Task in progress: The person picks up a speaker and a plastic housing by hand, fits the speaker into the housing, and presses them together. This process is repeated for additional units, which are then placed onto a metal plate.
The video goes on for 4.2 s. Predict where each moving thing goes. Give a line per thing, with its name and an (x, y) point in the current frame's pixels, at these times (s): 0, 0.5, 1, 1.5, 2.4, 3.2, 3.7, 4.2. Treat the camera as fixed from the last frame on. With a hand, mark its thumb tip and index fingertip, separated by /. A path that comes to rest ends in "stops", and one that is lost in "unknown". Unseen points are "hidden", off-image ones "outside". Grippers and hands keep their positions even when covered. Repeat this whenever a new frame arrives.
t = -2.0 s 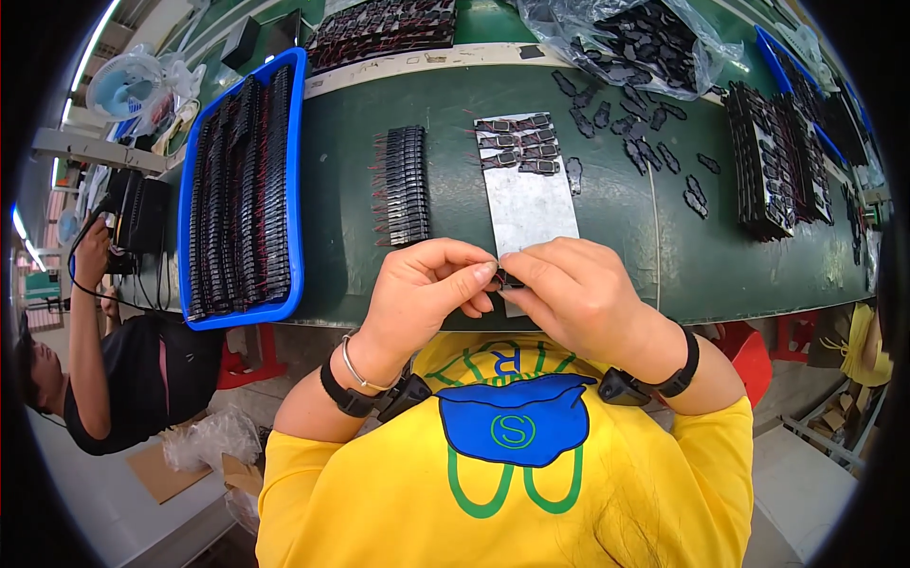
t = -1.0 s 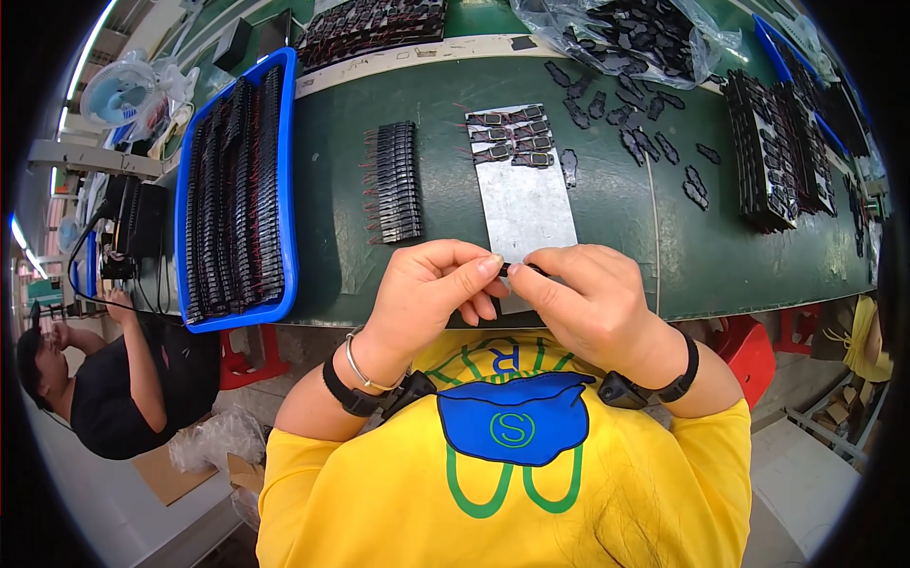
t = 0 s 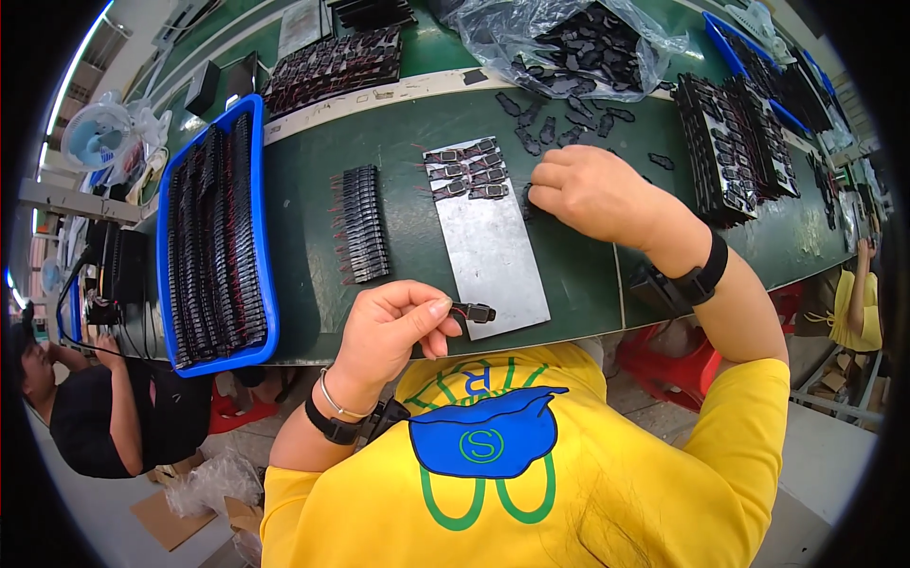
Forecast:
black plastic housing cover: (528, 200) (546, 215) (575, 206) (587, 218) (476, 309) (470, 305) (476, 313) (473, 322)
left hand: (438, 302)/(449, 304) (439, 304)/(449, 303) (436, 307)/(446, 306) (436, 307)/(446, 307) (450, 295)/(464, 298) (450, 295)/(467, 300) (456, 319)/(456, 304) (449, 327)/(452, 319)
right hand: (559, 204)/(542, 196) (559, 222)/(543, 204) (566, 223)/(561, 201) (590, 228)/(588, 204) (500, 322)/(494, 301) (504, 314)/(493, 300) (494, 325)/(490, 302) (490, 334)/(485, 313)

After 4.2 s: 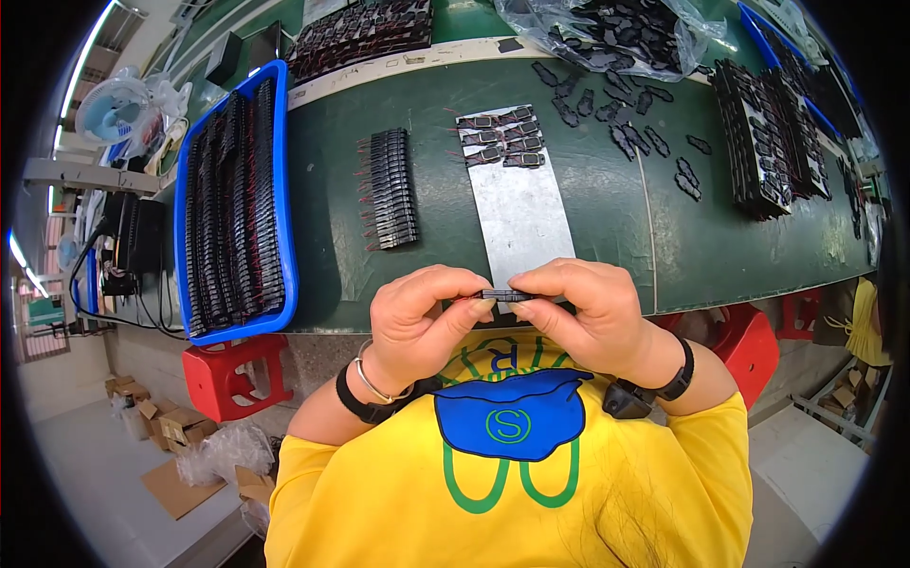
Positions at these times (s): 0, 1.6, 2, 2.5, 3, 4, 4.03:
small black speaker with red wires: (502, 297) (489, 311) (488, 311) (423, 268) (414, 254) hidden hidden
black plastic housing cover: (505, 294) (492, 309) (490, 310) (424, 266) (415, 253) hidden hidden
small black speaker with red wires: (525, 159) (525, 159) (525, 159) (525, 159) (525, 159) (531, 185) (531, 192)
left hand: (477, 299)/(481, 290) (491, 326)/(486, 299) (470, 319)/(470, 303) (409, 283)/(403, 276) (404, 269)/(396, 261) (464, 274)/(464, 250) (471, 264)/(475, 243)
right hand: (521, 309)/(516, 286) (515, 317)/(512, 303) (508, 317)/(512, 303) (549, 280)/(554, 272) (553, 277)/(557, 270) (549, 194)/(546, 175) (549, 203)/(546, 183)

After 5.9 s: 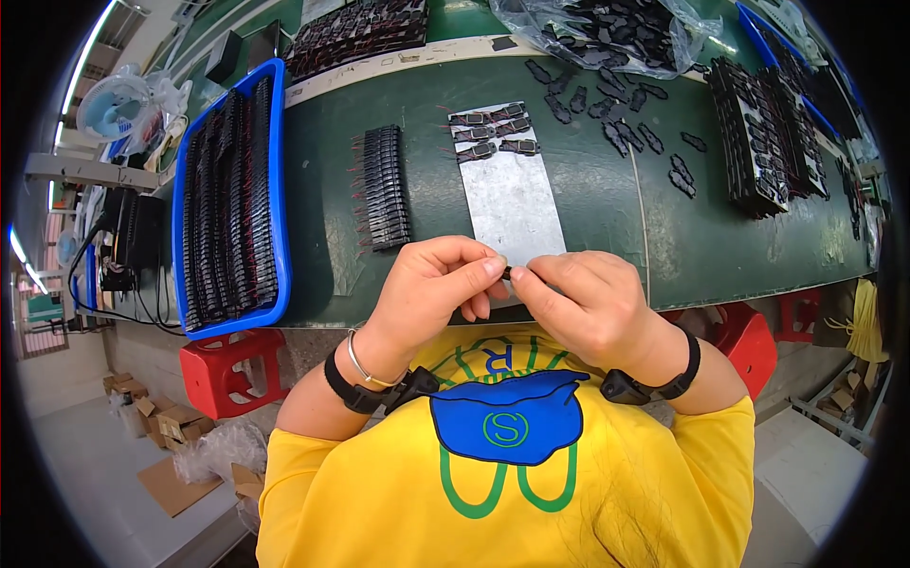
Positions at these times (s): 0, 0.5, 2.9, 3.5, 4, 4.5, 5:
black plastic housing cover: (681, 183) (681, 183) (678, 194) (663, 208) (519, 274) (512, 271) (512, 269)
left hand: (494, 261)/(504, 267) (465, 264)/(475, 271) unknown
right hand: (541, 298)/(528, 277) (584, 261)/(589, 231) (685, 204)/(682, 187) (662, 228)/(668, 207) (536, 286)/(529, 262) stops

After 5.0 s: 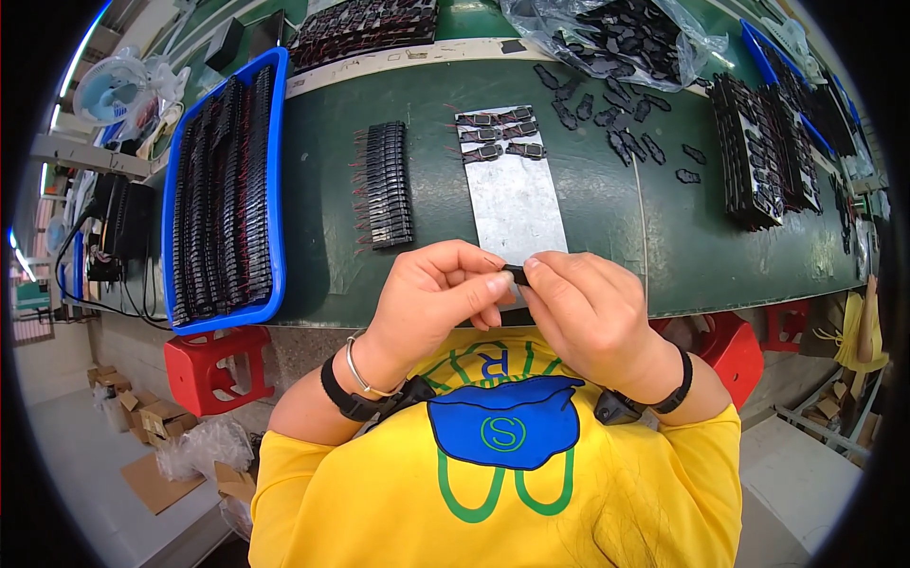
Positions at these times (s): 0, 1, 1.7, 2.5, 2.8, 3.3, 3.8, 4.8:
small black speaker with red wires: (515, 275) (493, 298) (496, 300) (504, 295) (500, 294) (493, 308) (492, 308) (493, 282)
black plastic housing cover: (519, 273) (497, 295) (499, 299) (509, 295) (505, 293) (498, 306) (496, 306) (499, 279)
left hand: (494, 270)/(503, 271) (469, 297)/(472, 286) (472, 307)/(481, 290) (476, 292)/(481, 274) (476, 295)/(479, 278) (478, 321)/(477, 295) (467, 321)/(477, 301) (468, 265)/(479, 269)
right hand: (544, 290)/(539, 265) (512, 310)/(516, 290) stops

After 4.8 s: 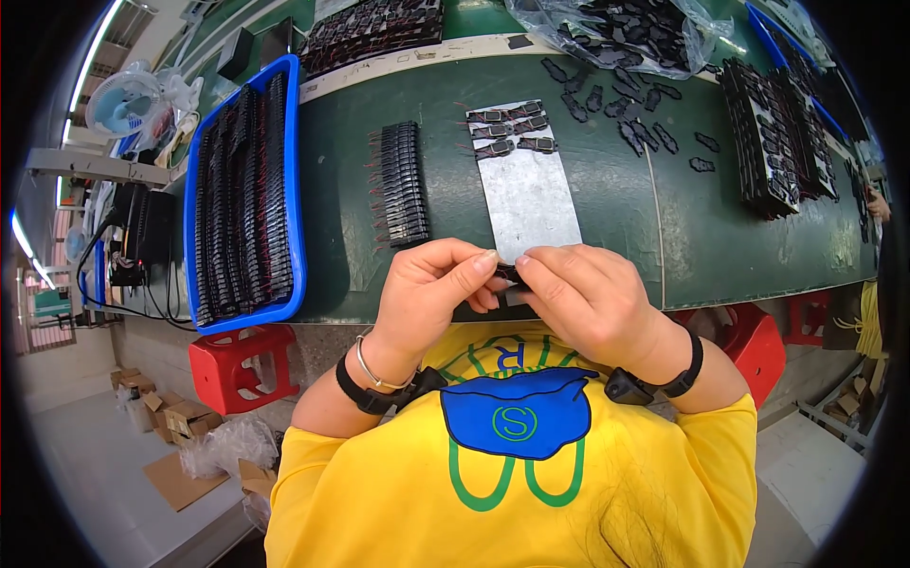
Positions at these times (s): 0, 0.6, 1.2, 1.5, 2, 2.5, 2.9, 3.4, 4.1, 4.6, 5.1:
small black speaker with red wires: (508, 275) (518, 266) (518, 272) (519, 275) (520, 282) (525, 277) (520, 277) (519, 276) (518, 274) (525, 267) (519, 274)
black plastic housing cover: (512, 273) (592, 218) (592, 218) (592, 218) (592, 218) (592, 218) (592, 218) (610, 218) (631, 218) (560, 273) (526, 274)
left hand: (482, 260)/(494, 263) (472, 246)/(490, 252) (498, 260)/(503, 264) (503, 281)/(501, 272) (507, 294)/(505, 280) (503, 267)/(514, 266) (494, 266)/(505, 265) unknown
right hand: (536, 286)/(530, 264) (575, 266)/(578, 231) (546, 294)/(541, 270) (543, 295)/(537, 273) (545, 301)/(537, 282) (550, 291)/(540, 279) (549, 293)/(543, 278) (621, 229)/(616, 217) (640, 228)/(644, 211) (574, 283)/(572, 252) (554, 294)/(545, 264)

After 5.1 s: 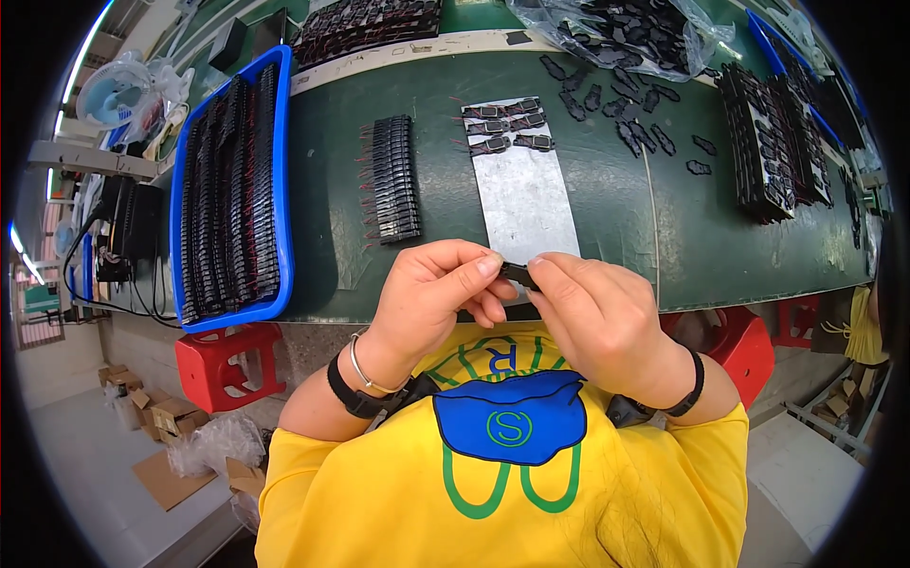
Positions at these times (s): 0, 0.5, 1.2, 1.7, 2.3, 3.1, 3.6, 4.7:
small black speaker with red wires: (513, 274) (513, 280) (508, 298) (516, 302) (506, 291) (516, 295) (505, 292) (513, 305)
black plastic housing cover: (522, 274) (517, 278) (511, 295) (518, 301) (509, 290) (517, 294) (507, 289) (516, 303)
left hand: (481, 260)/(501, 261) (486, 271)/(502, 271) (488, 304)/(490, 291) (502, 307)/(504, 294) (499, 306)/(502, 283) (502, 304)/(512, 289) (492, 303)/(496, 284) (512, 324)/(512, 302)
right hand: (549, 295)/(542, 265) (547, 294)/(538, 268) (529, 316)/(531, 287) (534, 313)/(543, 298) (528, 306)/(528, 286) (538, 301)/(533, 286) (557, 276)/(549, 252) (534, 316)/(536, 308)

